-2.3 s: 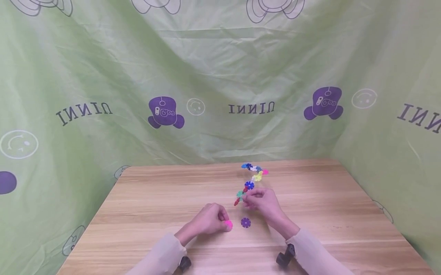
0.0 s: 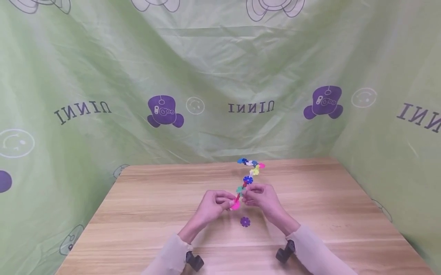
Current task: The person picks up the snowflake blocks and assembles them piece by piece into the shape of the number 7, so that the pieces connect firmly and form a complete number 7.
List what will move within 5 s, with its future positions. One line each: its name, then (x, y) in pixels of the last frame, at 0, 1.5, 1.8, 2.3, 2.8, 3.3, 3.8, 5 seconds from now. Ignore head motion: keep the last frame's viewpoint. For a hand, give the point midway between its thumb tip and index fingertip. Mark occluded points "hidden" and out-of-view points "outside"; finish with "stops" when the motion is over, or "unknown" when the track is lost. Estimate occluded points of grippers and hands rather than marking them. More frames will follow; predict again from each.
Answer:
multicolored snowflake block chain: (248, 180) (263, 175) (262, 174) (261, 174) (260, 174) (259, 175) (257, 175) (248, 175)
pink snowflake block: (235, 205) (247, 195) (246, 195) (245, 194) (244, 194) (243, 195) (242, 196) (240, 200)
purple snowflake block: (245, 222) (246, 222) (245, 227) (243, 214) (239, 203) (238, 201) (239, 201) (238, 207)
left hand: (235, 202) (247, 225) (247, 232) (243, 218) (239, 208) (240, 207) (239, 206) (231, 195)
right hand: (244, 194) (251, 197) (250, 197) (250, 197) (248, 197) (247, 198) (246, 199) (242, 203)

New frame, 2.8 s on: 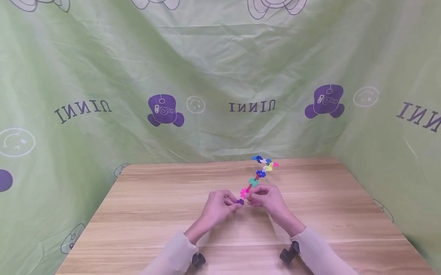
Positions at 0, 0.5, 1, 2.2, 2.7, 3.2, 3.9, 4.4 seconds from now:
multicolored snowflake block chain: (260, 173) (260, 174) (257, 174) (249, 175) (243, 183) (234, 195) (233, 200) (235, 202)
pink snowflake block: (245, 193) (244, 194) (242, 195) (241, 199) (238, 209) (232, 223) (232, 229) (234, 228)
purple snowflake block: (240, 202) (239, 201) (240, 200) (238, 207) (237, 218) (232, 233) (233, 239) (233, 237)
left hand: (240, 207) (240, 206) (240, 205) (232, 195) (215, 176) (208, 177) (210, 184) (210, 185)
right hand: (249, 196) (248, 197) (247, 198) (243, 203) (239, 213) (234, 226) (235, 232) (236, 231)

